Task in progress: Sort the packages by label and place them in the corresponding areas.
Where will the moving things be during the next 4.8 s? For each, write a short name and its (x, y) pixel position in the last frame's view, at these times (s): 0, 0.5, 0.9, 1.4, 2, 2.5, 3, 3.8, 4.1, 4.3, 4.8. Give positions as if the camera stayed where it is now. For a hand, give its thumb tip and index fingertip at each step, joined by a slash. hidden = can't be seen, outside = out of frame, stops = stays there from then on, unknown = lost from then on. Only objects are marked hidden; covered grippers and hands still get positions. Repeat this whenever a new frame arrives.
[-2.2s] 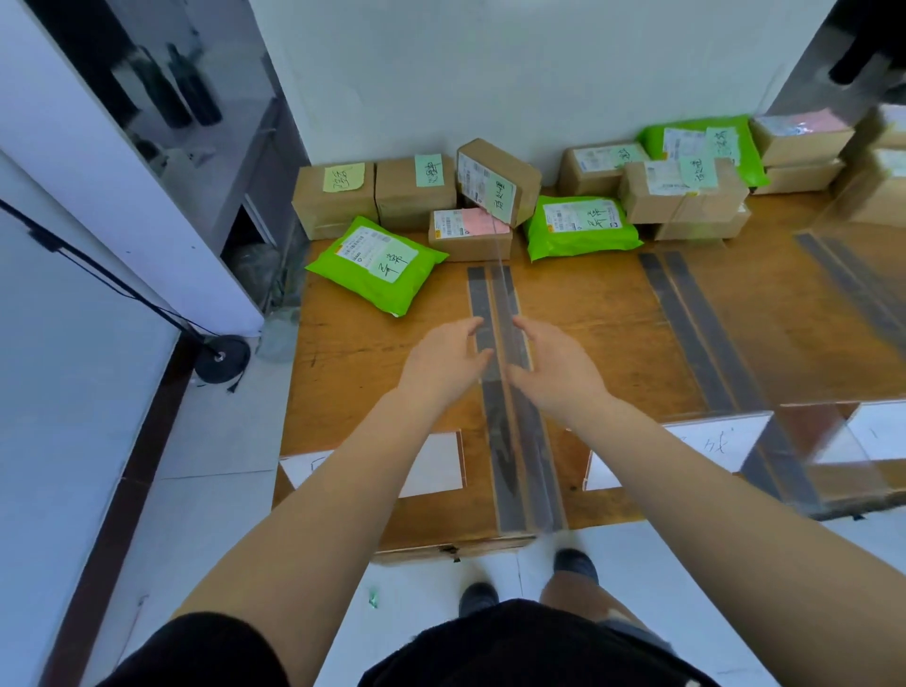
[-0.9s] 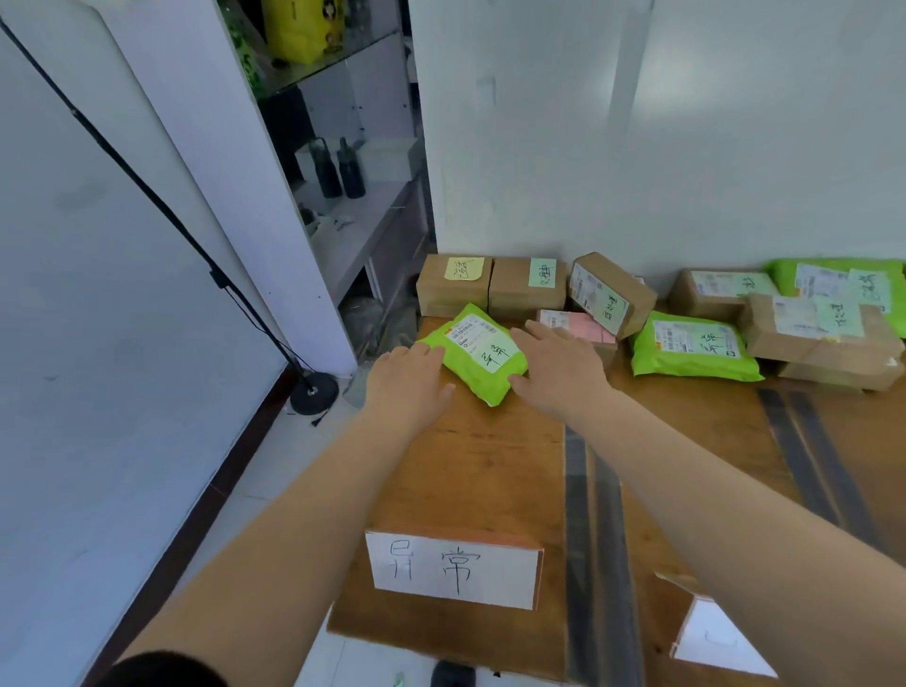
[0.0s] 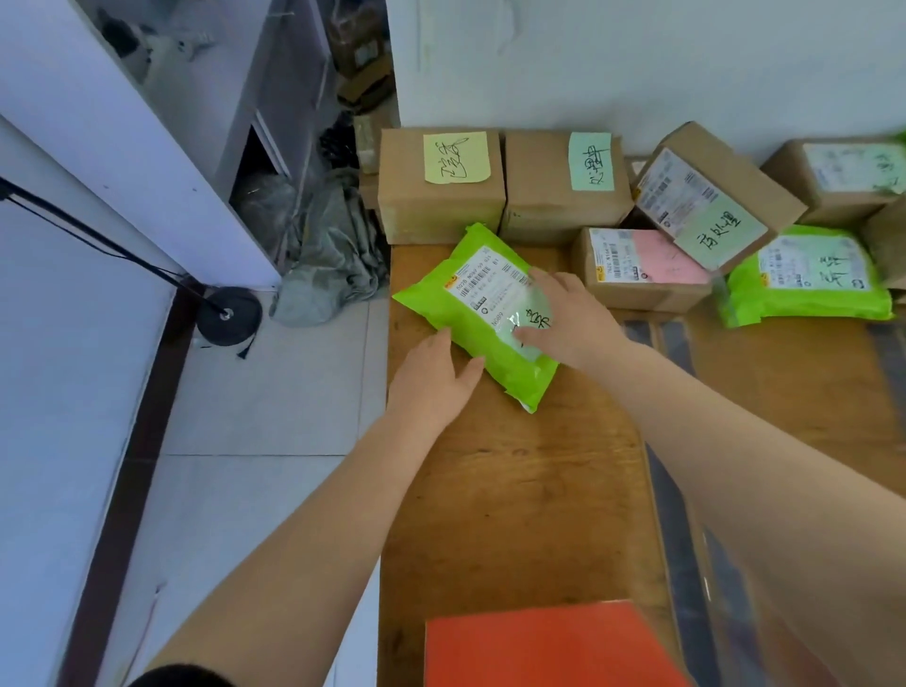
green plastic mailer bag: (488, 309) (477, 355) (461, 427) (467, 477) (474, 493) stops
cardboard box with yellow note: (442, 183) (442, 183) (442, 183) (442, 183) (442, 183) (445, 182) (449, 196) (436, 288) (469, 286) (542, 270) outside
left hand: (481, 353)/(450, 327) (483, 404)/(430, 348) (464, 507)/(406, 435) (461, 579)/(409, 502) (430, 445)/(394, 381) (412, 210)/(399, 172) (419, 176)/(378, 147) (426, 319)/(402, 295) (451, 364)/(414, 301) (532, 419)/(484, 318) outside
right hand: (513, 330)/(532, 268) (499, 382)/(525, 338) (495, 478)/(521, 414) (502, 567)/(525, 492) (499, 438)/(537, 361) (462, 223)/(490, 169) (451, 174)/(463, 136) (442, 305)/(477, 287) (487, 346)/(525, 307) (592, 399)/(644, 336) unknown

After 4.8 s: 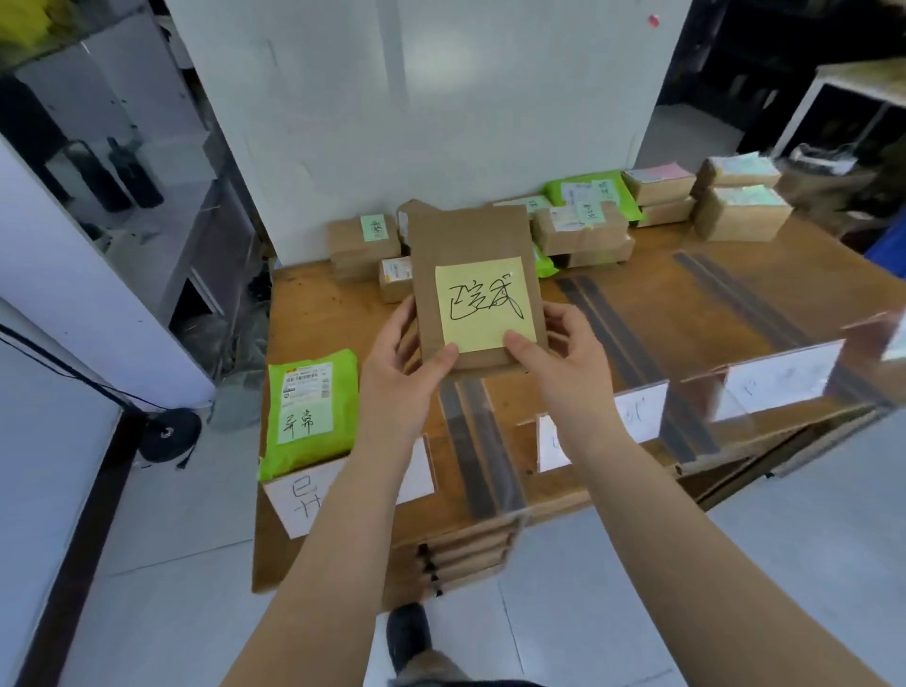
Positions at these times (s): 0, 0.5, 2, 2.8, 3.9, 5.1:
cardboard box with yellow note: (477, 288) (615, 336) (525, 356) stops
narrow cardboard box with green 待处理 note: (434, 231) (434, 231) (434, 231) (434, 231) (510, 162) (641, 124)
taped cardboard box with green 待处理 note: (579, 227) (579, 227) (579, 227) (579, 227) (579, 227) (559, 191)
left hand: (453, 347)/(419, 290) (597, 390)/(572, 330) (526, 364)/(496, 343) (508, 248)/(477, 234) (495, 210)/(476, 207) (543, 174)/(522, 177)
right hand: (503, 328)/(527, 300) (668, 374)/(693, 358) (553, 357)/(559, 342) (534, 249)/(539, 235) (520, 176)/(533, 163) (647, 148)/(646, 147)

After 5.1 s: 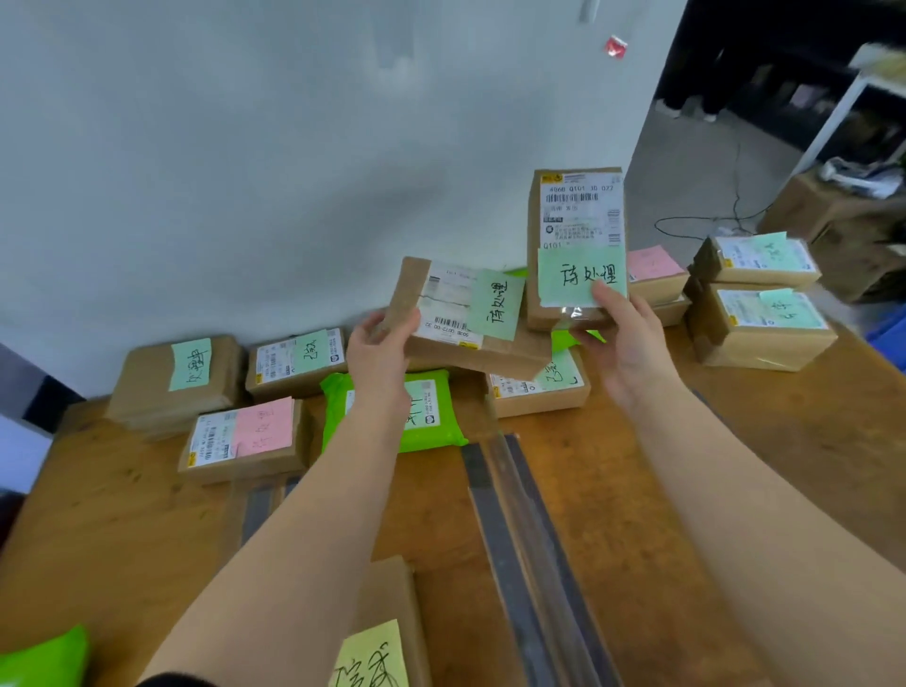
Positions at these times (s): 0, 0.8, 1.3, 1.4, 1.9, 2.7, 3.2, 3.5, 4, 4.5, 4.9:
narrow cardboard box with green 待处理 note: (578, 246) (664, 548) outside outside outside outside outside outside outside outside (887, 468)
taped cardboard box with green 待处理 note: (464, 317) outside outside hidden outside outside outside outside outside (886, 480) (817, 500)
left hand: (417, 316)/(390, 311) (311, 631)/(262, 586) outside outside outside outside outside outside outside (873, 413)/(854, 407) (800, 436)/(785, 425)
right hand: (588, 289)/(590, 281) outside/(698, 551) outside outside unknown

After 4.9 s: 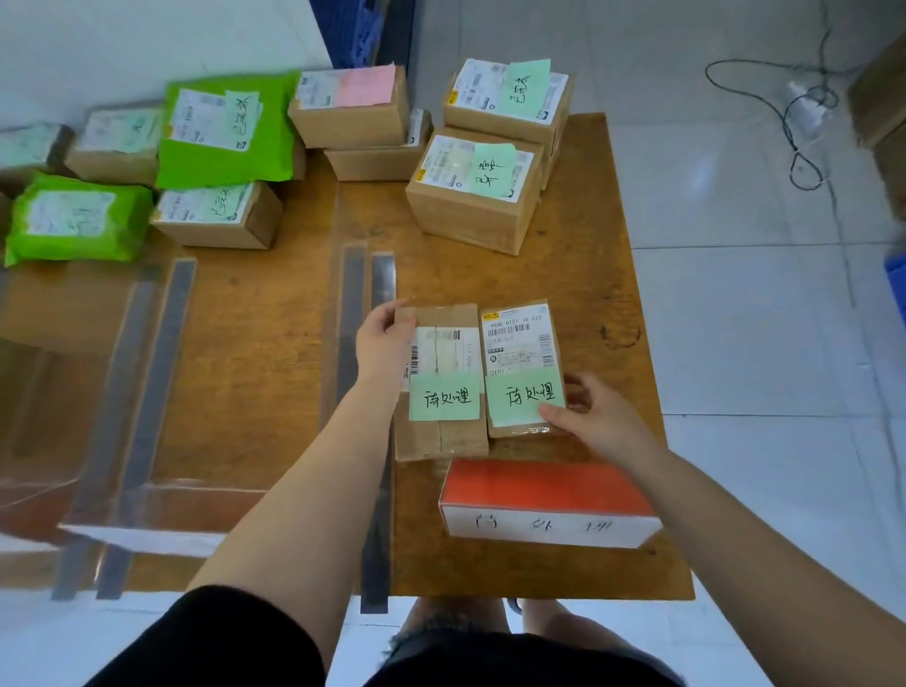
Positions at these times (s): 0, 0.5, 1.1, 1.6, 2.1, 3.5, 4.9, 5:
cardboard box with green 异常 note: (474, 188) (474, 188) (484, 183) (488, 193) (473, 218) stops
cardboard box with green 已完成 note: (508, 98) (508, 98) (508, 99) (505, 115) (524, 148) (590, 43) (280, 429) (231, 479)
cardboard box with green 处理中 note: (548, 147) (548, 147) (548, 147) (548, 147) (548, 147) (508, 37) outside outside
left hand: (409, 313)/(410, 301) (441, 299)/(411, 245) (464, 173)/(445, 148) (473, 152)/(433, 130) (455, 191)/(423, 200) (509, 50)/(441, 31) outside outside
right hand: (532, 406)/(554, 369) (537, 348)/(572, 291) (528, 138)/(559, 89) (510, 108)/(539, 91) (525, 143)/(553, 125) (607, 41)/(588, 56) (294, 545)/(301, 469) (221, 616)/(249, 521)

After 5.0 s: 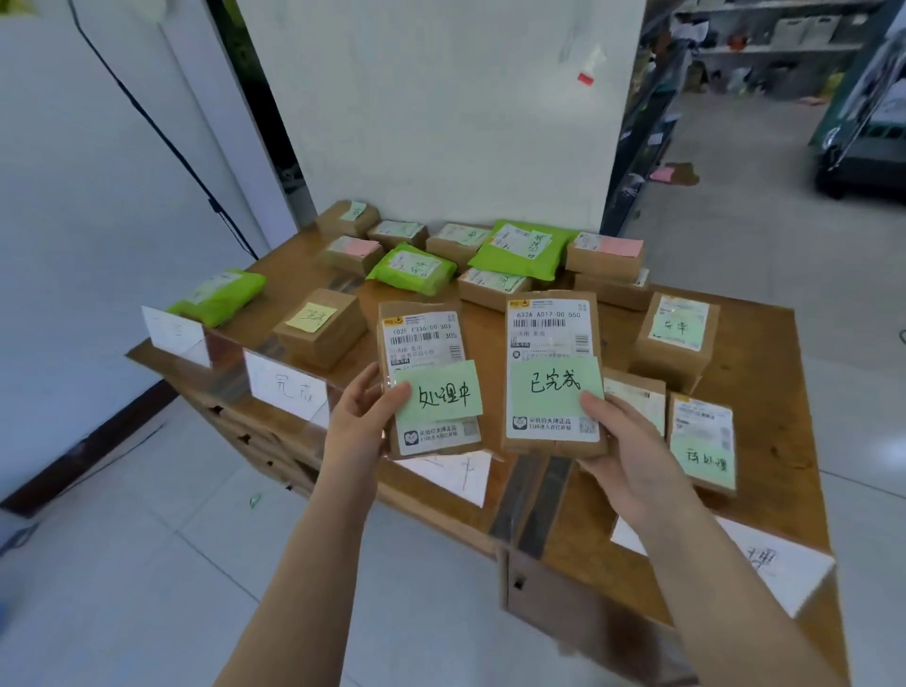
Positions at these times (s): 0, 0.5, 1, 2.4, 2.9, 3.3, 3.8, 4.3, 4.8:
cardboard box with green 已完成 note: (552, 373) (428, 395) (458, 330) (489, 321) (418, 296) (347, 288) (355, 317) (367, 333) (358, 343)
cardboard box with green 处理中 note: (430, 378) (305, 407) (362, 332) (438, 370) stops
left hand: (407, 386)/(382, 363) (282, 412)/(280, 384) (345, 335)/(338, 317) (432, 368)/(428, 355) (389, 297)/(387, 283) (328, 290)/(326, 273) (336, 312)/(344, 301) (343, 339)/(356, 331) (338, 306)/(351, 290)
right hand: (575, 398)/(569, 386) (434, 425)/(445, 411) (462, 347)/(469, 343) (490, 332)/(497, 335) (423, 306)/(435, 308) (347, 300)/(352, 292) (347, 331)/(365, 325) (354, 356)/(374, 351) (353, 321)/(372, 311)

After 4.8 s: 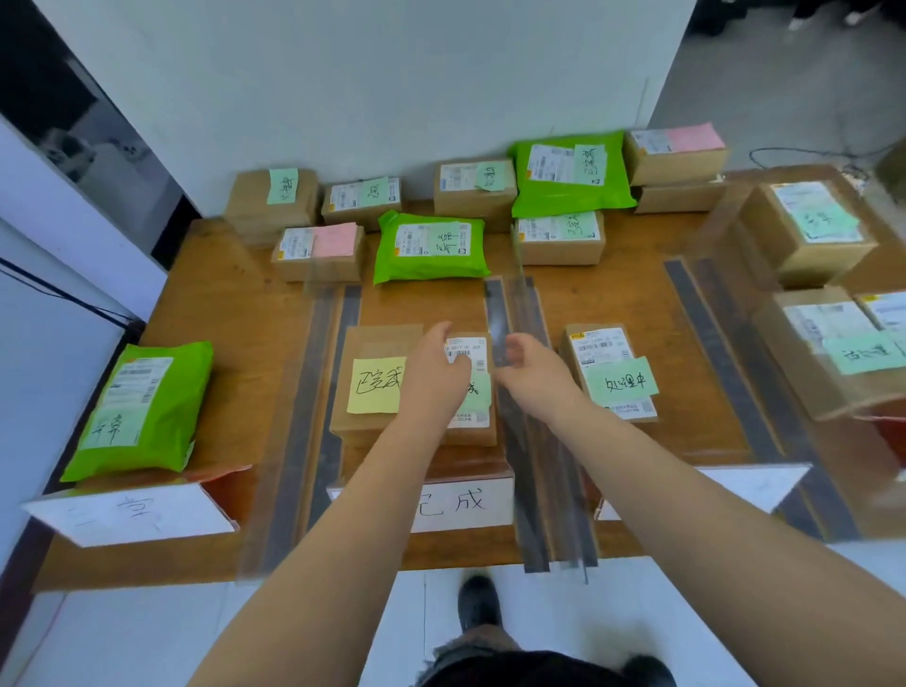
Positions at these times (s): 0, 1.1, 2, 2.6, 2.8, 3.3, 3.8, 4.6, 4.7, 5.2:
cardboard box with green 异常 note: (807, 231) (807, 231) (800, 228) (899, 164) outside outside outside outside outside outside
left hand: (458, 355)/(448, 318) outside (813, 236)/(766, 218) outside outside outside unknown
right hand: (494, 367)/(497, 338) outside (843, 238)/(841, 225) outside outside outside outside outside outside outside

